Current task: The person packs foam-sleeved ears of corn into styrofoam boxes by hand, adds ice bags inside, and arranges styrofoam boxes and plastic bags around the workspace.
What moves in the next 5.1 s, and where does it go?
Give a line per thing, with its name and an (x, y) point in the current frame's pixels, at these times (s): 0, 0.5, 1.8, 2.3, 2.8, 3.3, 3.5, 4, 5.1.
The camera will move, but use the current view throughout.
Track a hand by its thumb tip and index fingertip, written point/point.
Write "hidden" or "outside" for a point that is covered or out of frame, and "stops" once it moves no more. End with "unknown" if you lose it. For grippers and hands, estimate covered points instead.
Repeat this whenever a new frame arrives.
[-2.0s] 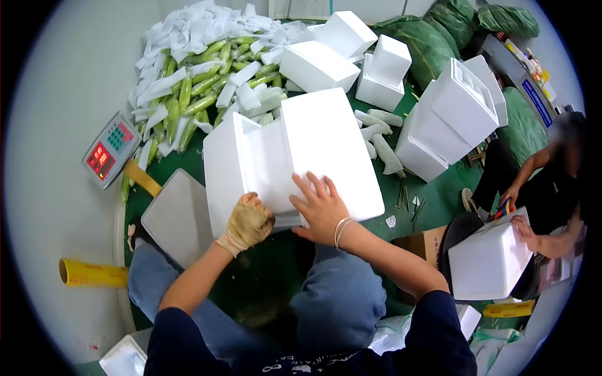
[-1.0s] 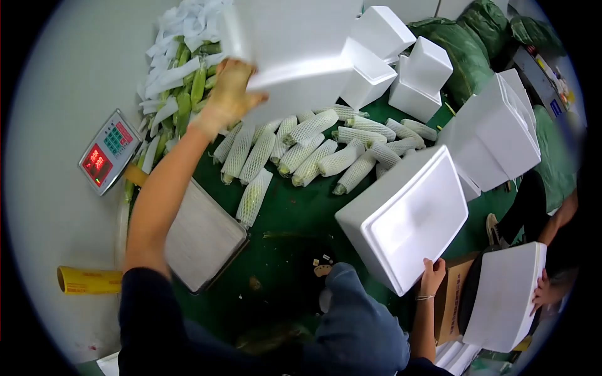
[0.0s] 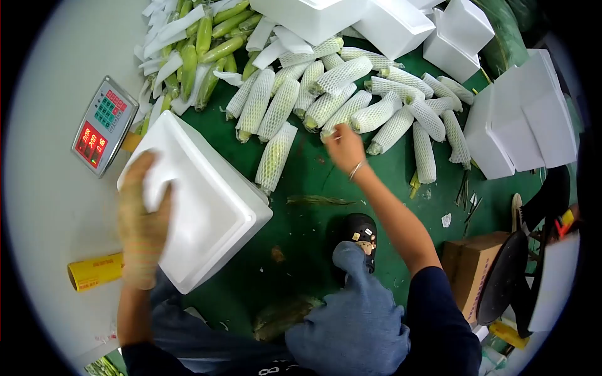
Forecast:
foam-sleeved ear of corn: (276, 157) (279, 147) (346, 167) (340, 165) stops
foam-sleeved ear of corn: (342, 75) (350, 71) (386, 171) (389, 172) (388, 172) (386, 171) (385, 171) stops
foam-sleeved ear of corn: (376, 113) (376, 113) (361, 161) stops
left hand: (171, 190)/(155, 163) (284, 170)/(263, 160) (356, 188)/(356, 187) (353, 186)/(349, 184) (355, 185)/(351, 186) (355, 186)/(350, 185) stops
right hand: (324, 136)/(333, 126) (334, 67)/(355, 84) (372, 182)/(389, 179) stops

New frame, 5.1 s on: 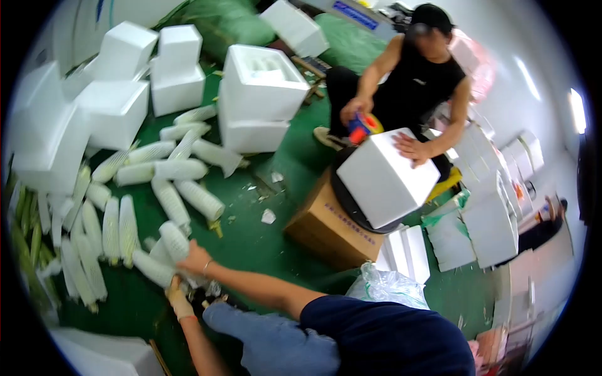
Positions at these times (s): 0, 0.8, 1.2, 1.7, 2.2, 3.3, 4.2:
foam-sleeved ear of corn: (154, 268) (143, 274) hidden outside outside hidden hidden
foam-sleeved ear of corn: (176, 243) (158, 240) hidden (103, 373) (103, 373) hidden hidden
foam-sleeved ear of corn: (162, 253) (149, 263) outside hidden hidden hidden hidden
foam-sleeved ear of corn: (93, 233) (93, 233) (93, 233) (93, 233) (79, 237) hidden hidden
foam-sleeved ear of corn: (111, 229) (111, 229) (111, 229) (111, 229) (98, 225) hidden hidden
foam-sleeved ear of corn: (128, 229) (128, 229) (128, 229) (128, 229) (124, 230) (97, 365) (89, 362)
foam-sleeved ear of corn: hidden (91, 284) (91, 284) (111, 238) (135, 227) (119, 277) (147, 244)
left hand: (177, 275)/(177, 275) (150, 294)/(139, 279) unknown
right hand: (178, 262)/(192, 244) (160, 266)/(149, 252) unknown

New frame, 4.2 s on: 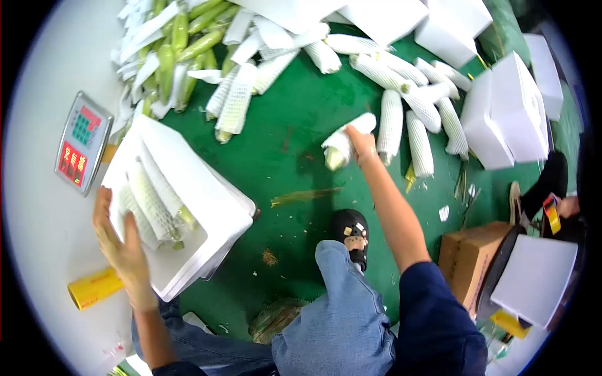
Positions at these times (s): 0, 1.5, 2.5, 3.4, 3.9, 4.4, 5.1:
white styrofoam box: (177, 207) (177, 207) (177, 207) (177, 207) (177, 207) (170, 211) (530, 275)
foam-sleeved ear of corn: (348, 139) (173, 259) (173, 259) (173, 259) (173, 259) hidden hidden
plastic ice bag: hidden hidden hidden (129, 375) (174, 242) (526, 291) (526, 291)
left hand: (131, 215)/(110, 194) (128, 278)/(120, 265) (123, 372)/(117, 369) (147, 375)/(123, 374) (184, 263)/(154, 216) (150, 270)/(155, 256) (537, 275)/(543, 247)
right hand: (344, 133)/(357, 133) (152, 257)/(142, 245) (178, 244)/(179, 234) (249, 338)/(253, 333) (297, 354)/(300, 346) (202, 210)/(213, 193) (511, 318)/(511, 314)

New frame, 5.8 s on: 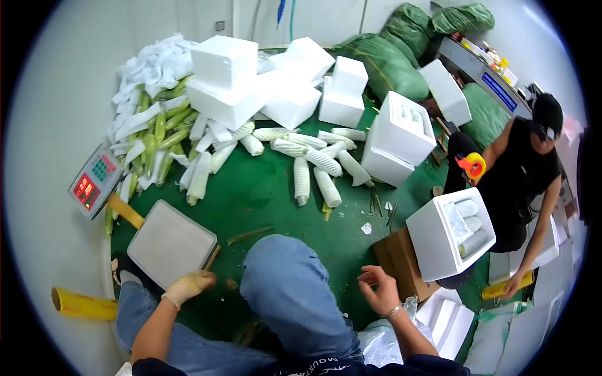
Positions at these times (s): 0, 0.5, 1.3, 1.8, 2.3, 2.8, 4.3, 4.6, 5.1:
white styrofoam box: (226, 62) (226, 62) (226, 62) (226, 62) (226, 62) (226, 62) (217, 68) (177, 121) (158, 245)
left hand: (210, 284)/(211, 282) (217, 289)/(216, 288) (217, 293)/(214, 288) (220, 296)/(216, 290) (217, 297)/(213, 290) (203, 305)/(213, 285) (188, 270)/(185, 264) (186, 279)/(183, 268) (188, 281)/(178, 270)
right hand: (366, 282)/(369, 268) (345, 306)/(344, 302) (337, 313)/(334, 309) (336, 312)/(332, 309) (337, 311)/(332, 308) (335, 311)/(330, 309) (226, 57)/(241, 45) (184, 129)/(173, 106) (205, 247)/(191, 238)

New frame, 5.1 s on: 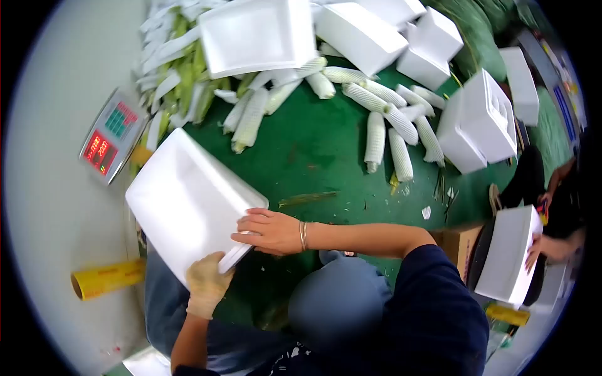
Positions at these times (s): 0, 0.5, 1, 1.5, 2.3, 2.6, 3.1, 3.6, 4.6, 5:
foam-sleeved ear of corn: (374, 141) (374, 141) (379, 145) (226, 165) hidden hidden hidden hidden hidden hidden
foam-sleeved ear of corn: (400, 155) (400, 155) (400, 155) (262, 156) hidden hidden hidden hidden hidden hidden
foam-sleeved ear of corn: (401, 124) (398, 121) (416, 152) (305, 141) hidden hidden hidden hidden hidden hidden
foam-sleeved ear of corn: (429, 139) (429, 139) (429, 139) (429, 139) (429, 139) (425, 137) (345, 147) (316, 169) (143, 210) (157, 209)
foam-sleeved ear of corn: (413, 112) (413, 112) (413, 112) (413, 112) (413, 112) (413, 112) (406, 116) (341, 156) (157, 192) (179, 204)
foam-sleeved ear of corn: (365, 98) (365, 98) (365, 98) (365, 98) (365, 98) (365, 98) (365, 98) (365, 98) (165, 173) (173, 175)
left hand: (233, 271)/(221, 256) (369, 168)/(362, 148) (389, 144)/(381, 144) (267, 198)/(240, 156) (194, 165)/(177, 145) (363, 133)/(364, 116) (352, 144)/(351, 149) (331, 174)/(320, 165) (160, 226)/(158, 212) (159, 204)/(127, 198)
right hand: (261, 238)/(244, 230) (403, 139)/(411, 124) (417, 139)/(412, 144) (304, 146)/(292, 133) (379, 132)/(383, 117) (419, 143)/(432, 135) (401, 107)/(415, 122) (354, 135)/(358, 118) (162, 188)/(166, 166) (164, 187)/(144, 167)

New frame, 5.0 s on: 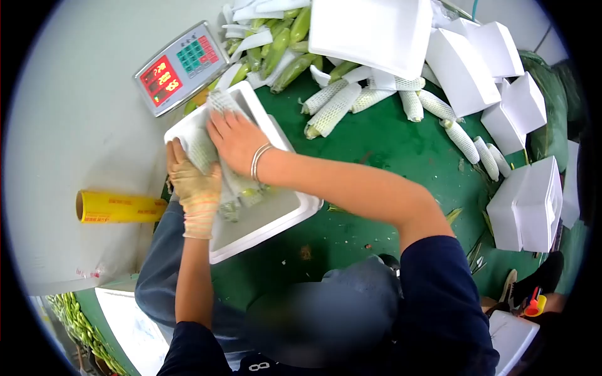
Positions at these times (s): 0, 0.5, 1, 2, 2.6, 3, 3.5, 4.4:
foam-sleeved ear of corn: (240, 136) hidden hidden (257, 149) stops
foam-sleeved ear of corn: (461, 140) (461, 140) (449, 135) (328, 205) (418, 199) (438, 177) (467, 164) (467, 164)
foam-sleeved ear of corn: (486, 158) (486, 158) (486, 158) (486, 158) (486, 158) (486, 158) (482, 151) (407, 170)
foam-sleeved ear of corn: (499, 160) (499, 160) (499, 160) (499, 160) (499, 160) (499, 160) (499, 160) (431, 171)
left hand: (211, 161)/(176, 142) (236, 127)/(230, 107) (240, 145)/(238, 118) (156, 227)/(155, 222) (168, 231)/(166, 216) (295, 124)/(301, 95) (352, 146)/(363, 136) (420, 177)/(405, 176)
right hand: (224, 145)/(210, 115) (377, 137)/(369, 118) (451, 147)/(456, 135) (336, 262)/(321, 197) (421, 220)/(432, 198) (451, 174)/(463, 158) (484, 162)/(492, 143) (431, 178)/(436, 174)

